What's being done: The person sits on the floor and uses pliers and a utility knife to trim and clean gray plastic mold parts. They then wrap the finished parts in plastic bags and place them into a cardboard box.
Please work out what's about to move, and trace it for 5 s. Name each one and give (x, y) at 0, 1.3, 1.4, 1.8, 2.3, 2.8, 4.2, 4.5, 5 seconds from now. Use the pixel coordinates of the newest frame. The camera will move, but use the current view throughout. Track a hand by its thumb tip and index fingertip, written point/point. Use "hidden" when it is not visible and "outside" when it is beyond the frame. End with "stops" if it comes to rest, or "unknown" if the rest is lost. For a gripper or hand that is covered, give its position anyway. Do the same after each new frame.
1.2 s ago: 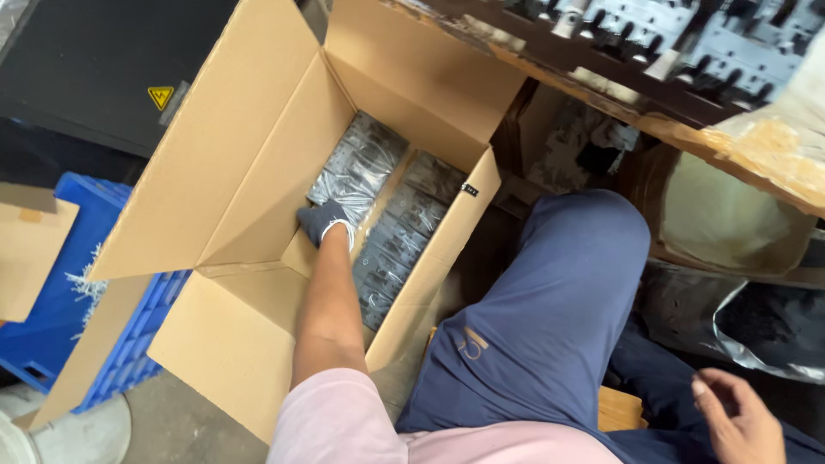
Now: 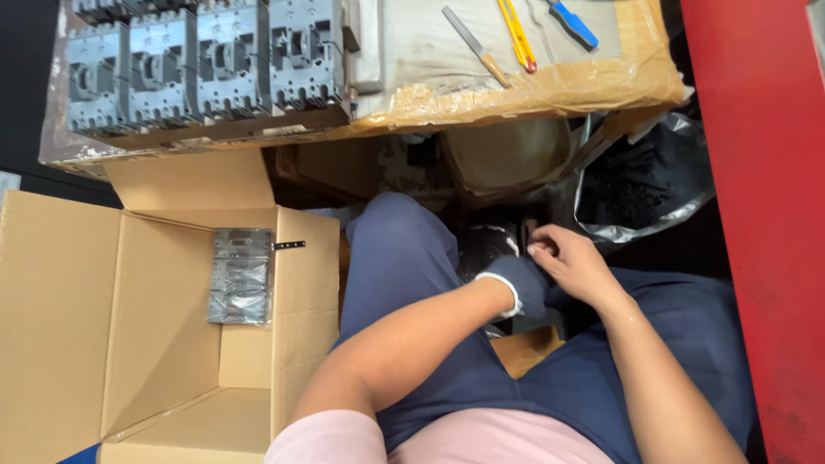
left hand: (539, 307)/(539, 293) (539, 289)/(545, 278) (540, 289)/(545, 278) (542, 291)/(546, 280) (538, 290)/(542, 279) (537, 294)/(539, 282) (557, 305)/(558, 296) stops
right hand: (531, 250)/(535, 237) (507, 258)/(512, 256) (507, 258)/(513, 255) (519, 265)/(524, 261) (511, 257)/(518, 256) (504, 249)/(516, 256) (517, 250)/(518, 252) (515, 249)/(519, 254) (520, 249)/(523, 255)

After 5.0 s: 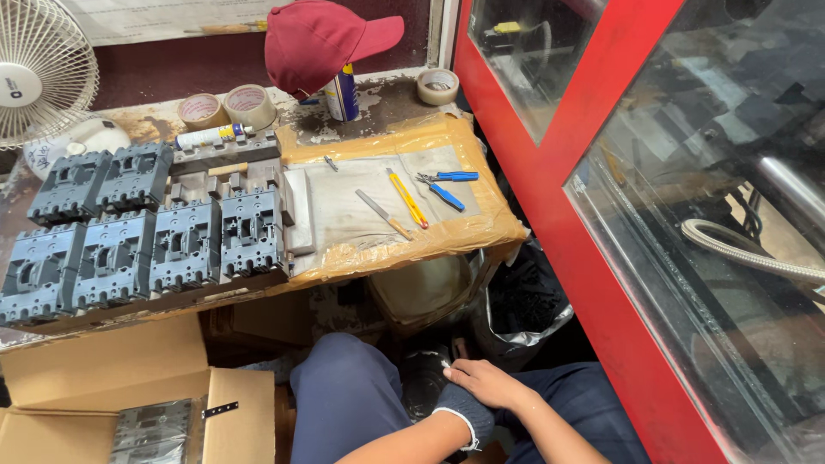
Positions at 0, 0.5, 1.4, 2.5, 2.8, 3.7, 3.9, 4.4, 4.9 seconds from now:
left hand: (495, 422)/(494, 414) (495, 420)/(494, 412) (485, 407)/(482, 400) (485, 411)/(481, 404) (482, 409)/(478, 404) (465, 373)/(461, 357) (476, 383)/(474, 376) (470, 390)/(467, 384) (495, 410)/(486, 388)
right hand: (447, 371)/(452, 377) (445, 369)/(453, 378) (443, 371)/(448, 380) (443, 372)/(443, 379) (447, 375)/(447, 384) (460, 347)/(450, 349) (457, 345)/(454, 354) (449, 348)/(446, 360) (469, 357)/(464, 379)

